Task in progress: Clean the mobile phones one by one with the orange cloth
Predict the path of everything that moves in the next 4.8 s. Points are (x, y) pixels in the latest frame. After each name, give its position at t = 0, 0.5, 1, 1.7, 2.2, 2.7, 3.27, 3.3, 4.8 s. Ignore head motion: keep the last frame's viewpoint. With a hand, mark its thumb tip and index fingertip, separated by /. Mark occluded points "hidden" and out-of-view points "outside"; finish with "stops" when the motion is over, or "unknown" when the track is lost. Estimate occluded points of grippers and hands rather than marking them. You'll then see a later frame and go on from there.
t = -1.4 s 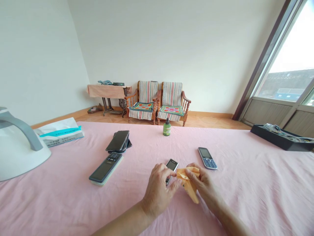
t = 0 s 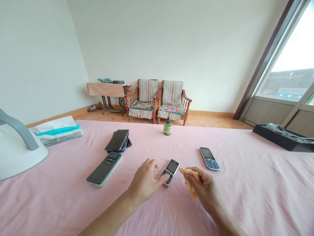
silver and black keypad phone: (170, 172) (169, 171) (167, 171) (166, 172) (168, 172) (163, 174) (170, 170) (172, 169) (169, 172)
orange cloth: (190, 179) (192, 179) (189, 174) (171, 173) (177, 171) (168, 173) (166, 174) (163, 176) (178, 173)
left hand: (168, 177)/(161, 173) (162, 182)/(162, 176) (153, 180)/(162, 169) (158, 177)/(160, 172) stops
right hand: (185, 173)/(183, 174) (187, 171)/(188, 172) (184, 171)/(183, 171) (174, 173)/(165, 169) (177, 173)/(168, 168) (170, 176)/(161, 172) (173, 176)/(164, 171) (171, 177)/(162, 173) (182, 175)/(174, 172)

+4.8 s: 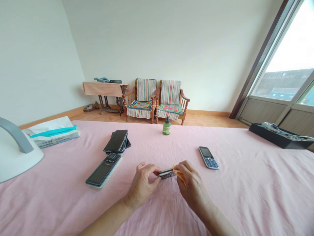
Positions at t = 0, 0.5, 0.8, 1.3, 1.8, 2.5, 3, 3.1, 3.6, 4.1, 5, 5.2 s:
silver and black keypad phone: (170, 172) (171, 172) (171, 173) (170, 172) (170, 173) (169, 172) (166, 172) (168, 171) (168, 172) (163, 171) (164, 173) (163, 167)
orange cloth: (179, 173) (187, 165) (188, 167) (186, 169) (186, 169) (189, 167) (172, 171) (181, 167) (180, 166) (187, 164) stops
left hand: (160, 177)/(164, 175) (158, 177)/(163, 173) (158, 176)/(162, 173) (158, 175)/(163, 167) (159, 182)/(166, 165) (160, 182)/(165, 166) (159, 183)/(165, 166) (160, 183)/(166, 166) (161, 183)/(167, 167) (166, 186)/(160, 177) (173, 166)/(169, 160) (169, 157)/(166, 154)
right hand: (183, 174)/(175, 172) (187, 168)/(181, 166) (187, 169)/(181, 168) (186, 171)/(184, 176) (186, 171)/(184, 176) (188, 169)/(184, 168) (178, 176)/(169, 169) (184, 172)/(175, 166) (180, 171)/(171, 164) (188, 168)/(181, 161) (189, 167)/(183, 162) (190, 167)/(184, 161)

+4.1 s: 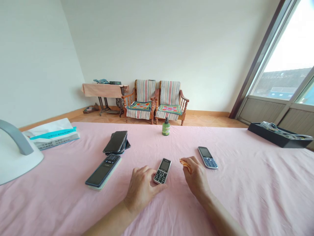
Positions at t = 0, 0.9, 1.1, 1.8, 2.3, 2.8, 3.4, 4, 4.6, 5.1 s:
silver and black keypad phone: (162, 171) (163, 174) (163, 167) (157, 175) (163, 176) (165, 174) (157, 174) (177, 175) (178, 171) (167, 173)
orange cloth: (186, 165) (188, 164) (188, 163) (185, 166) (186, 166) (176, 175) (161, 176) (158, 180) (159, 179) (176, 170)
left hand: (166, 186)/(159, 178) (172, 167)/(168, 160) (169, 158)/(165, 154) (152, 168)/(153, 159) (153, 176)/(157, 167) (157, 175)/(160, 172) (157, 176)/(159, 176) (157, 177)/(160, 179) (158, 176)/(160, 177) (159, 177)/(161, 176)
right hand: (187, 168)/(180, 161) (188, 167)/(182, 162) (189, 167)/(183, 162) (186, 169)/(179, 164) (186, 168)/(180, 164) (178, 177)/(170, 171) (164, 179)/(158, 175) (159, 184)/(155, 183) (162, 182)/(155, 173) (180, 174)/(171, 167)

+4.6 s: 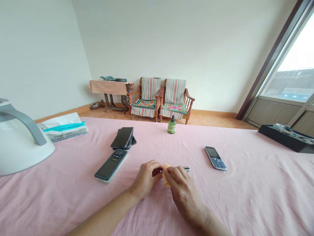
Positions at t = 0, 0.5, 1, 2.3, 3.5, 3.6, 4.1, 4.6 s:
silver and black keypad phone: (185, 169) (174, 170) (177, 168) (172, 169) (170, 165) (170, 165) (170, 171) (170, 174)
orange cloth: (166, 176) (183, 169) (166, 176) (188, 170) (186, 163) (187, 165) (195, 163) (192, 165)
left hand: (165, 173)/(166, 174) (165, 174)/(167, 173) (167, 172)/(168, 173) (161, 168)/(163, 166) (162, 166)/(161, 165) (161, 166)/(161, 165) (158, 165)/(163, 163) (176, 196)/(164, 154)
right hand: (169, 179)/(162, 170) (187, 172)/(178, 164) (169, 182)/(160, 171) (188, 171)/(182, 174) (189, 165)/(182, 164) (187, 166)/(182, 168) (195, 165)/(189, 161) (193, 166)/(186, 164)

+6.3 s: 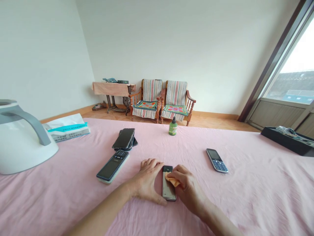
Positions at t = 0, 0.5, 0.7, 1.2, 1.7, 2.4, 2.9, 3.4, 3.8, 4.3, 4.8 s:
silver and black keypad phone: (168, 184) (168, 184) (168, 181) (166, 179) (169, 179) (169, 182) (170, 182) (168, 173) stops
orange cloth: (172, 180) (169, 175) (171, 200) (178, 181) (176, 180) (170, 168) (178, 179) (179, 176) (180, 177) (173, 161) (175, 160)
left hand: (166, 205)/(168, 167) (166, 204)/(169, 169) (166, 203)/(169, 168) (164, 200)/(165, 162) (166, 200)/(166, 159) (166, 203)/(165, 161) (166, 203)/(168, 162) (163, 193)/(166, 155) (164, 194)/(166, 155) (165, 194)/(166, 156) (166, 196)/(168, 156)
right hand: (176, 182)/(166, 183) (171, 176)/(163, 182) (172, 192)/(163, 200) (177, 181)/(170, 180) (175, 182)/(168, 178) (173, 174)/(167, 175) (178, 185)/(171, 180) (175, 176)/(174, 177) (178, 181)/(174, 179) (177, 167)/(169, 165) (177, 166)/(169, 164)

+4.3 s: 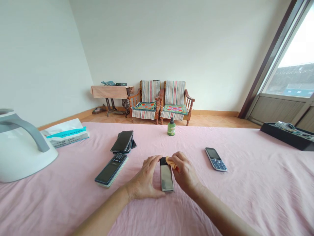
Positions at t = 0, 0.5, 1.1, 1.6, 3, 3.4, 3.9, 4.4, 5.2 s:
orange cloth: (171, 163) (172, 161) (171, 166) (170, 164) (176, 180) (176, 194) (170, 194) (169, 184) (185, 191)
right hand: (175, 168)/(167, 167) (174, 167)/(167, 165) (174, 170)/(166, 167) (173, 168)/(164, 166) (179, 186)/(172, 183) (177, 194)/(171, 196) (174, 193)/(168, 199) (173, 182)/(166, 187) (189, 195)/(179, 192)

